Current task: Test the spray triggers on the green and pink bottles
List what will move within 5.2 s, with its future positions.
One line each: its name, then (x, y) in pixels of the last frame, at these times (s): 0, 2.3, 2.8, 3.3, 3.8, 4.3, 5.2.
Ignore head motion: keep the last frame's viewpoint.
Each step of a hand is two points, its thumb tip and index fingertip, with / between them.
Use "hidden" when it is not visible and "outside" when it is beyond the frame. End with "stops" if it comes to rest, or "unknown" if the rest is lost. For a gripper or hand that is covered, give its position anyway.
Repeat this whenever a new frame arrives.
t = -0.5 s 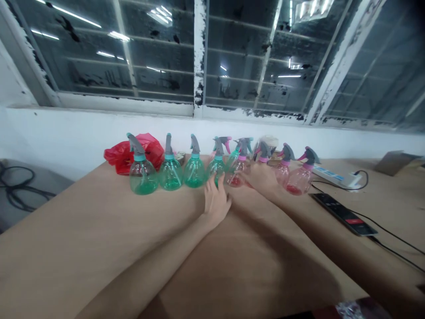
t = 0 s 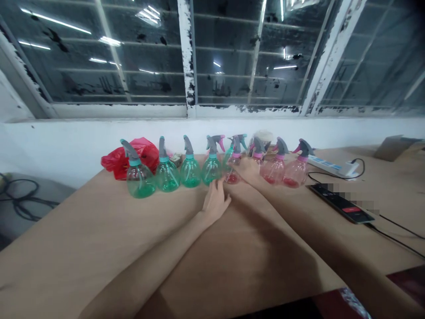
pink spray bottle: (233, 167) (264, 191) (261, 196) (265, 192) stops
left hand: (227, 195)/(225, 179) (268, 221)/(252, 193) stops
right hand: (228, 162)/(240, 162) (254, 178)/(249, 176) unknown

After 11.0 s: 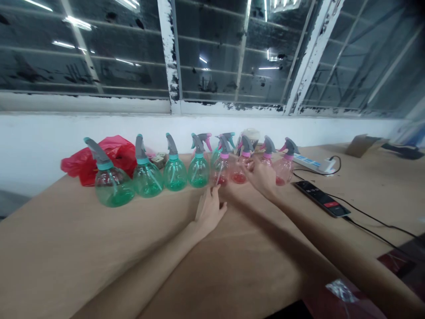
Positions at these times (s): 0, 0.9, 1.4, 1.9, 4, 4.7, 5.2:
pink spray bottle: (242, 165) (249, 178) (259, 192) (262, 197) (257, 193) stops
left hand: (223, 202)/(219, 187) (223, 201)/(219, 186) (242, 212)/(232, 191) (279, 219)/(260, 189) unknown
right hand: (239, 163)/(248, 161) (247, 170)/(259, 162) (259, 187)/(266, 180) (274, 197)/(272, 187) (250, 175)/(245, 172) (251, 174)/(252, 178) (254, 173)/(252, 174)

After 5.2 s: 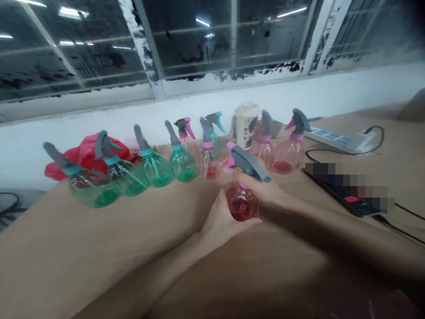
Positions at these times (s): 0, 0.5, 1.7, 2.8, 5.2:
right hand: (228, 173)/(228, 173) (230, 173)/(226, 167) (228, 173)/(227, 169) (226, 173)/(228, 175) (237, 214)/(239, 182)

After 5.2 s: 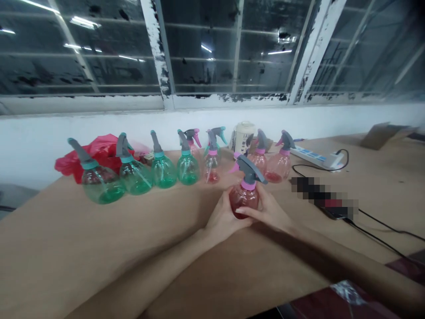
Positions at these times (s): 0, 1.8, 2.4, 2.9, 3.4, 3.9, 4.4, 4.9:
pink spray bottle: (245, 195) (236, 154) stops
pink spray bottle: (258, 159) (258, 159) (255, 163) (252, 195) (249, 200) (241, 194) (238, 192) (239, 191)
left hand: (255, 221)/(238, 186) (236, 214)/(231, 188) (237, 214)/(234, 189) (253, 220)/(237, 189) (261, 229)/(241, 193) (253, 219)/(234, 190) (250, 216)/(231, 190) (250, 215)/(232, 189)
right hand: (238, 210)/(240, 184) (239, 164)/(251, 168) (251, 153)/(261, 154) (249, 188)/(258, 180) (245, 190)/(243, 176) (233, 173)/(232, 167) (229, 172)/(230, 178) (229, 172)/(229, 167)

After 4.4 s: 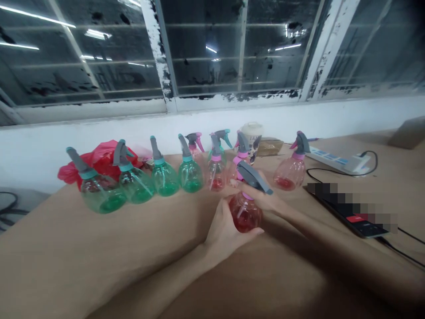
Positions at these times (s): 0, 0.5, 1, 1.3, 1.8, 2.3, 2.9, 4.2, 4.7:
pink spray bottle: (246, 206) (247, 205) (249, 205) (253, 212) stops
left hand: (260, 232)/(238, 200) (260, 231)/(239, 199) (260, 231)/(240, 197) (264, 238)/(239, 204) (266, 240)/(241, 205) (266, 241)/(240, 205) (266, 242)/(241, 205) (266, 243)/(247, 205) (266, 244)/(246, 205)
right hand: (235, 182)/(237, 189) (235, 183)/(235, 176) (234, 181)/(236, 181) (238, 184)/(241, 187) (239, 187)/(241, 185) (239, 189)/(239, 182) (238, 185)/(245, 193) (237, 190)/(240, 195) (240, 189)/(239, 187)

